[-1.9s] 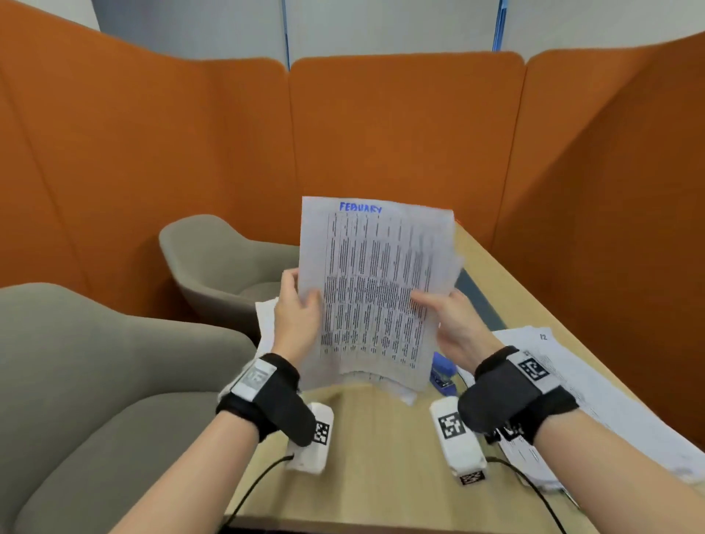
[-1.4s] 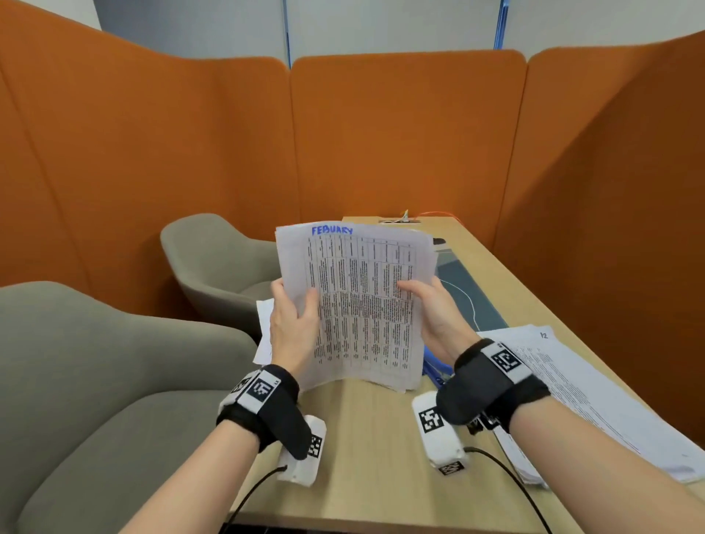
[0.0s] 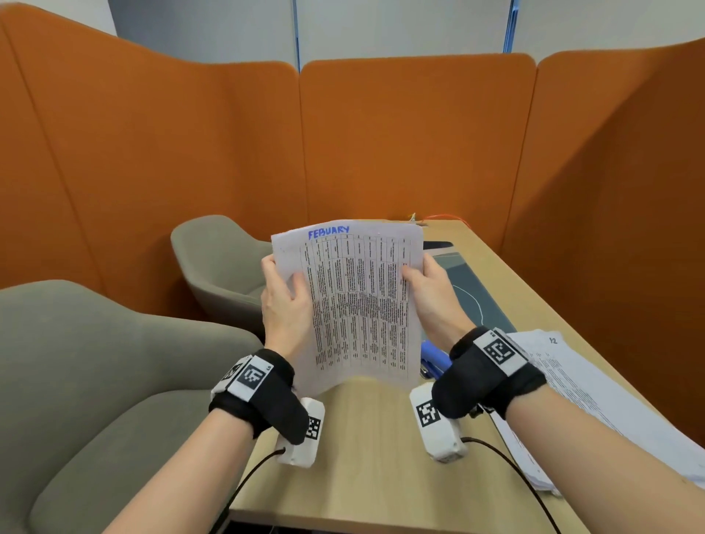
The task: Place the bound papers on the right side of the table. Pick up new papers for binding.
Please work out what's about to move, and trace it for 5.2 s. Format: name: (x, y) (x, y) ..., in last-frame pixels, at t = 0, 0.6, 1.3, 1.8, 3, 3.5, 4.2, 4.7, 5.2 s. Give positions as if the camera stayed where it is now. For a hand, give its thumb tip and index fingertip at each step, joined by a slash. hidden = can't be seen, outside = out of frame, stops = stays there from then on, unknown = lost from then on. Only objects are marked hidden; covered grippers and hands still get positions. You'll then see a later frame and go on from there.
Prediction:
paper stack marked FEBUARY in blue: (352, 304) (356, 307) (356, 309) (354, 307) (399, 454) (391, 450) (403, 453) (401, 466) (403, 469)
blue stapler: (435, 359) (435, 359) (435, 359) hidden (426, 372) (416, 358) (333, 322) stops
left hand: (296, 272)/(288, 261) (296, 248)/(301, 219) (290, 275)/(297, 271) (297, 320)/(299, 316) (320, 381)/(317, 375) (321, 381)/(316, 372) (339, 359)/(332, 354) (343, 350)/(339, 346) (347, 347)/(342, 345)
right hand: (403, 267)/(393, 254) (417, 246)/(402, 218) (406, 276)/(400, 262) (401, 313)/(392, 294) (456, 389)/(458, 389) (434, 357)/(437, 361) (334, 318)/(356, 318) (346, 294)/(350, 317) (345, 289)/(347, 312)

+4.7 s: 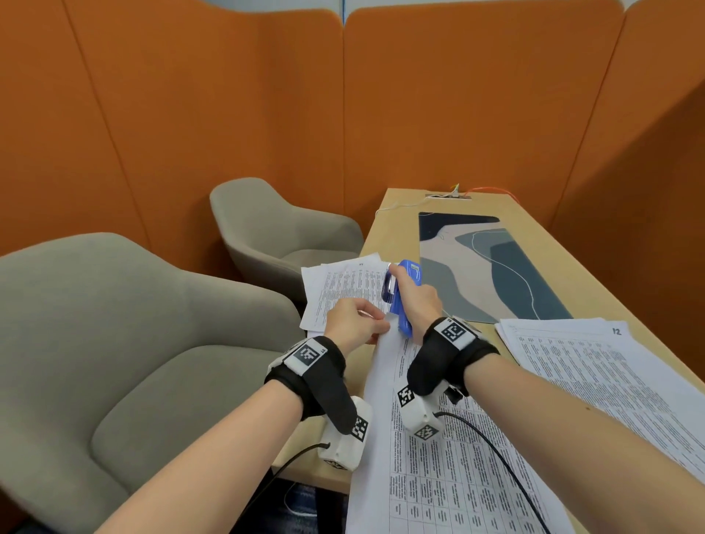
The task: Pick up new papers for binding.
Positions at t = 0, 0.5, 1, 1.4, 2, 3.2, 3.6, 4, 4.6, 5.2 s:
paper stack marked FEBUARY in blue: (449, 446) (453, 449) (459, 451) (452, 440) (468, 353) (587, 381) stops
paper stack marked IT in black: (344, 286) (344, 286) (344, 286) (344, 286) (344, 286) (393, 440) (388, 424) (389, 417) (393, 420) (400, 431)
blue stapler: (404, 293) (403, 292) (403, 285) (412, 280) (551, 363) (448, 370) (455, 380) (458, 382) (446, 355) (390, 361)
left hand: (387, 322)/(383, 317) (392, 319)/(386, 316) (408, 332)/(395, 336) (388, 339)/(385, 315) (394, 265)/(398, 270) (385, 383)/(383, 378) (352, 356)/(330, 330) (339, 334)/(344, 320) (354, 339)/(344, 317) (366, 390)/(356, 352)
right hand: (394, 264)/(394, 288) (392, 258)/(392, 283) (392, 258)/(391, 282) (410, 245)/(406, 273) (527, 312)/(516, 344) (422, 324)/(421, 355) (425, 337)/(423, 367) (426, 337)/(426, 366) (422, 314)/(426, 353) (383, 358)/(394, 353)

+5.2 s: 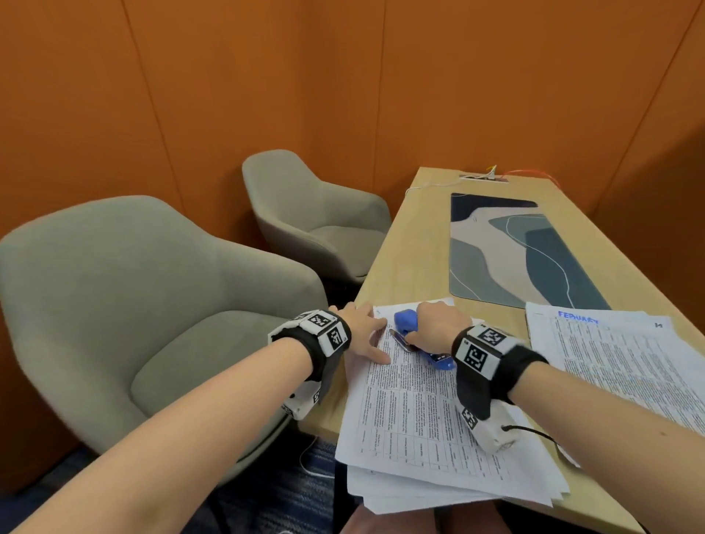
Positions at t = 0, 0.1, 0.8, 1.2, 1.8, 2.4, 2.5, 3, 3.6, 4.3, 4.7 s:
paper stack marked IT in black: (424, 405) (424, 405) (424, 405) (424, 405) (424, 405) (442, 397) (441, 399) (445, 403) (446, 396) stops
blue stapler: (416, 335) (416, 335) (411, 332) (413, 333) (398, 310) (492, 349) (488, 350) (486, 347) (456, 337) (444, 321) (441, 319)
left hand: (390, 361)/(381, 325) (390, 361)/(382, 321) (389, 360)/(384, 317) (390, 358)/(378, 313) (389, 358)/(375, 315) (406, 354)/(402, 338) (421, 338)/(414, 335) (448, 358)/(438, 326) (439, 359)/(425, 321) (437, 359)/(419, 311) (437, 359)/(418, 310)
right hand: (409, 331)/(421, 327) (410, 327)/(418, 320) (403, 323)/(410, 323) (406, 329)/(417, 317) (395, 309)/(404, 300) (492, 334)/(494, 349) (489, 335)/(490, 347) (486, 335)/(490, 335) (467, 339)/(461, 327) (445, 322)/(456, 310) (448, 325)/(450, 317)

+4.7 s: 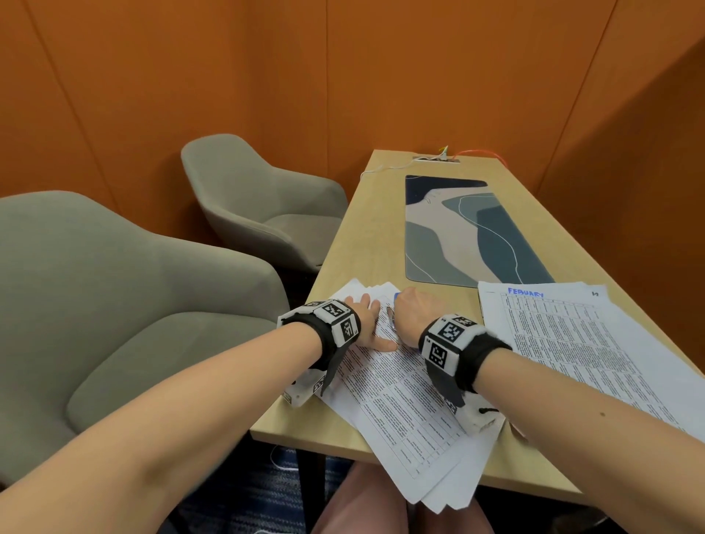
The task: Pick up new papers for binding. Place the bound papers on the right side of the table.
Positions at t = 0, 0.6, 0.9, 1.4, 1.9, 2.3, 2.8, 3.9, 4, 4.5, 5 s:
blue stapler: (397, 306) (406, 317) (404, 318) (403, 316) (403, 315) (392, 295) (425, 274) (454, 318) (454, 318) (462, 321) (462, 321)
left hand: (395, 347)/(375, 299) (394, 347)/(374, 299) (395, 347)/(373, 299) (397, 348)/(374, 300) (395, 345)/(372, 298) (393, 342)/(370, 296) (391, 275)/(399, 270) (375, 247)/(379, 251) (385, 244)/(388, 246) outside outside
right hand: (404, 312)/(406, 304) (409, 308)/(409, 306) (414, 317)/(410, 313) (398, 313)/(401, 308) (399, 310)/(408, 292) (384, 291)/(400, 274) (426, 279)/(431, 242) (457, 308)/(461, 307) (454, 309)/(460, 303) outside outside

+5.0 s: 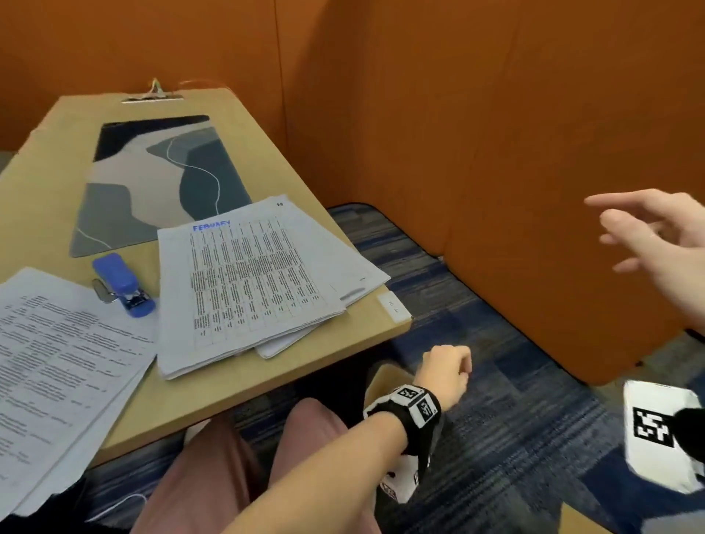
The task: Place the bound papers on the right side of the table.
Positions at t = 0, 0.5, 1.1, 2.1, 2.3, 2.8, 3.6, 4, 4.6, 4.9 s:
paper stack marked IT in black: (50, 369) (50, 369) (50, 369) (74, 373) (74, 373) outside outside outside outside outside
blue stapler: (122, 284) (122, 284) (122, 284) (53, 261) (8, 255) outside hidden hidden hidden hidden
left hand: (462, 375)/(470, 376) (423, 342)/(435, 342) (397, 300)/(405, 296) outside outside outside outside outside outside outside
right hand: (599, 207)/(575, 197) (579, 247)/(556, 239) (381, 174)/(360, 171) (102, 255)/(116, 252) (63, 260)/(83, 246) outside outside outside outside outside

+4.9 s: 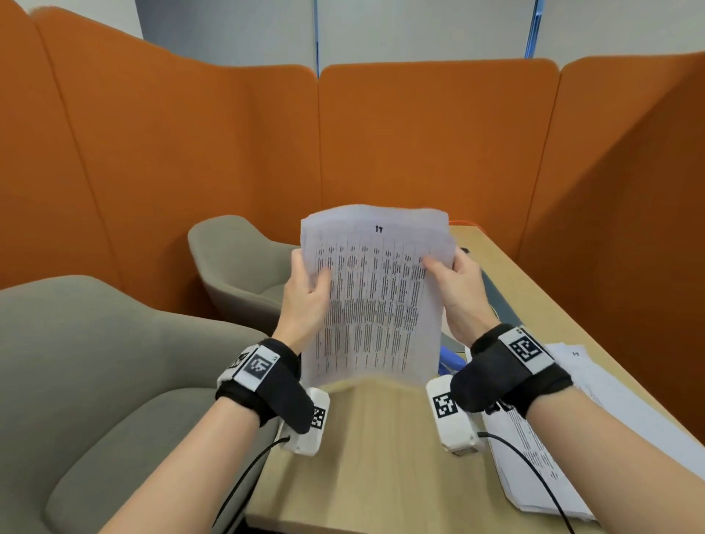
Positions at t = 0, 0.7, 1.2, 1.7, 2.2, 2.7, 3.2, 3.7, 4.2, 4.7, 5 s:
paper stack marked IT in black: (374, 295) (374, 316) (376, 319) (374, 316) (374, 314) (366, 315) (363, 311) (389, 392) (383, 426) (378, 418) (380, 420)
left hand: (322, 264)/(325, 256) (322, 288)/(314, 280) (325, 248)/(319, 206) (314, 245)/(326, 225) (316, 250)/(297, 219) (317, 282)/(314, 275) (320, 295)/(320, 285) (337, 333)/(334, 327) (323, 348)/(327, 349) (326, 320)/(328, 313) (319, 328)/(315, 320)
right hand: (423, 257)/(418, 241) (419, 294)/(414, 276) (434, 256)/(446, 207) (441, 250)/(419, 242) (430, 279)/(424, 267) (413, 301)/(412, 286) (403, 316)/(403, 299) (432, 359)/(421, 348) (427, 400)/(413, 386) (430, 401)/(422, 388) (430, 399)/(419, 384)

